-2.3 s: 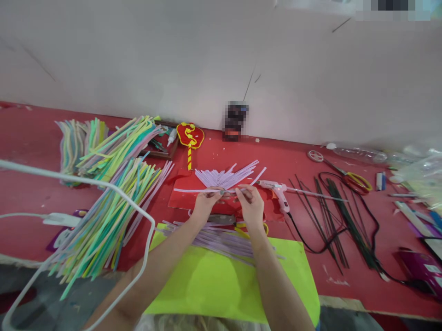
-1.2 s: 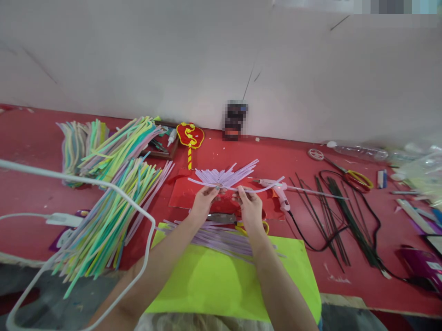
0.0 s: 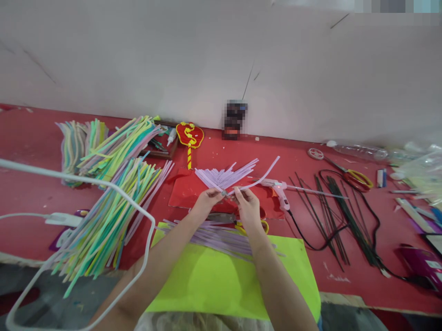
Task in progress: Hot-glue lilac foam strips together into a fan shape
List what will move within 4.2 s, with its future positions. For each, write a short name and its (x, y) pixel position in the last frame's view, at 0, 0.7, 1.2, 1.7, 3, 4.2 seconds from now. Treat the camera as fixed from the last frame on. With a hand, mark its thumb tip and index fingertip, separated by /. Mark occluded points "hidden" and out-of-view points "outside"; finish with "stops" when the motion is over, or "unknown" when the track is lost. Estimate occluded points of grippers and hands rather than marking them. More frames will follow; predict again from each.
single lilac strip: (239, 190) (241, 191) (240, 196) (243, 195) (245, 194) (248, 196)
left hand: (225, 194)/(224, 196) (226, 195)/(223, 198) (226, 197)/(224, 200) (227, 198)/(224, 200) (229, 193)/(227, 199) (232, 202)/(225, 210)
right hand: (235, 189)/(234, 192) (242, 189)/(238, 192) (247, 188)/(252, 189) (254, 188)/(259, 190) (238, 192)/(234, 189) (270, 186)/(269, 185)

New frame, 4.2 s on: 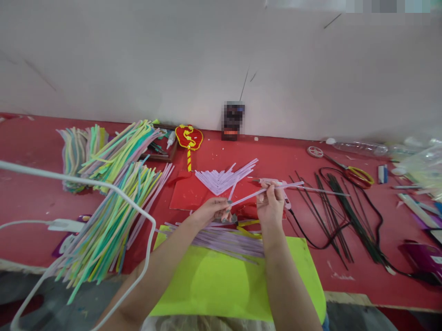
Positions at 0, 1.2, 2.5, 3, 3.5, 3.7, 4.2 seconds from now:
single lilac strip: (249, 197) (244, 186) (234, 184) (233, 186) (233, 186) (238, 188) (223, 192)
left hand: (232, 203)/(226, 212) (225, 194)/(220, 202) (226, 195)/(222, 198) (213, 186)/(209, 189) (200, 179)/(200, 181) (206, 180)/(212, 183) (225, 200)/(226, 195)
right hand: (270, 186)/(269, 185) (304, 186)/(301, 181) (227, 195)/(227, 202) (226, 195)/(228, 204) (226, 195)/(228, 204) (231, 197)/(232, 207) (224, 207)/(225, 218)

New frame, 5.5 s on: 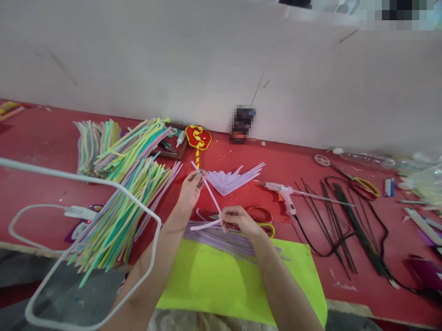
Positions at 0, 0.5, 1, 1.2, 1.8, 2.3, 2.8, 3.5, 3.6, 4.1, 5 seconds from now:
single lilac strip: (215, 200) (225, 195) (247, 188) (243, 188) (240, 188) (223, 176) (224, 175) (242, 183) (244, 186) (239, 187) (236, 190)
pink hot glue gun: (285, 193) (285, 193) (285, 193) (285, 193) (285, 193) (285, 192) (292, 204) stops
left hand: (202, 173)/(198, 173) (184, 169)/(183, 166) (234, 195)/(233, 191) (231, 193)/(229, 194) (227, 188)/(223, 188) (212, 177)/(207, 177) (212, 178)/(209, 178) (222, 187)/(218, 187) (220, 183)/(216, 183) (218, 184)/(216, 188) (220, 195)/(218, 181)
right hand: (219, 217)/(223, 225) (236, 213)/(238, 220) (242, 191)/(241, 199) (236, 194)/(236, 202) (246, 192)/(244, 193) (287, 202)/(290, 205) (298, 213)/(303, 214) (245, 181)/(242, 186) (249, 181)/(246, 185) (244, 183)/(241, 191) (239, 187)/(237, 194)

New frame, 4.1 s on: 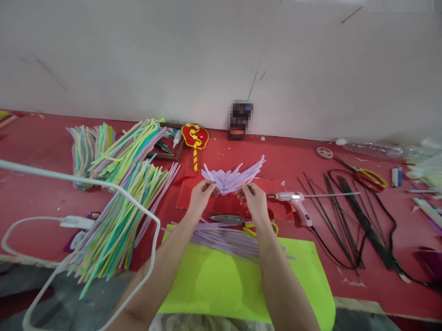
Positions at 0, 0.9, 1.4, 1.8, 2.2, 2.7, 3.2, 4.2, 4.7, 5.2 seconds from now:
left hand: (217, 184)/(215, 188) (219, 195)/(217, 181) (219, 194)/(219, 181) (221, 195)/(220, 181) (219, 196)/(220, 180) (222, 197)/(225, 184) (223, 197)/(226, 186) (225, 195)/(226, 196) (225, 193)/(227, 193) (225, 197)/(231, 195)
right hand: (243, 182)/(241, 190) (239, 186)/(238, 193) (238, 188)/(239, 191) (237, 190)/(234, 188) (241, 192)/(234, 187) (241, 193)/(231, 190) (240, 192)/(232, 190) (250, 186)/(246, 181) (242, 182)/(243, 182) (240, 183)/(251, 169)

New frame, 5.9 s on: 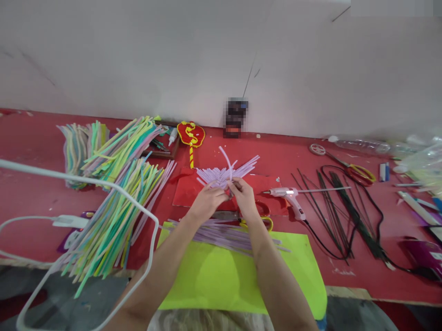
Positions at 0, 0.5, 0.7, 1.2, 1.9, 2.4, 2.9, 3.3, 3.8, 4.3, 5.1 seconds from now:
single lilac strip: (230, 183) (235, 181) (234, 181) (225, 180) (227, 182) (228, 182) (228, 183) (231, 182) (235, 181) (237, 183) (241, 184)
left hand: (227, 198)/(231, 198) (217, 182)/(216, 179) (218, 183)/(215, 182) (216, 183)/(211, 183) (220, 186)/(217, 185) (220, 184)/(217, 184) (218, 184)/(214, 184) (217, 183)/(215, 182) (224, 185)/(222, 191) (225, 188)/(221, 195) (228, 191)/(223, 198)
right hand: (230, 182)/(230, 181) (239, 178)/(238, 180) (235, 179)/(232, 182) (223, 186)/(223, 188) (224, 188)/(225, 192) (222, 187)/(223, 192) (220, 189)/(220, 191) (219, 187)/(221, 191) (231, 181)/(228, 186) (239, 178)/(235, 184) (270, 172)/(265, 179)

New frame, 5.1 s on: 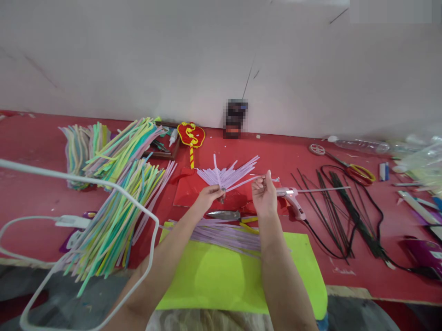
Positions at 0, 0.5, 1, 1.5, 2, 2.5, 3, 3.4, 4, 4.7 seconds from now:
single lilac strip: (241, 184) (243, 185) (242, 181) (230, 170) (224, 165) (240, 180) (241, 182) (241, 184) stops
right hand: (270, 172)/(265, 179) (281, 172)/(275, 179) (291, 173)/(283, 180) (268, 172)/(263, 178) (255, 174)/(251, 173) (237, 182)/(230, 181) (254, 175)/(247, 181) (260, 173)/(252, 182) (276, 172)/(267, 181) (276, 173)/(271, 186)

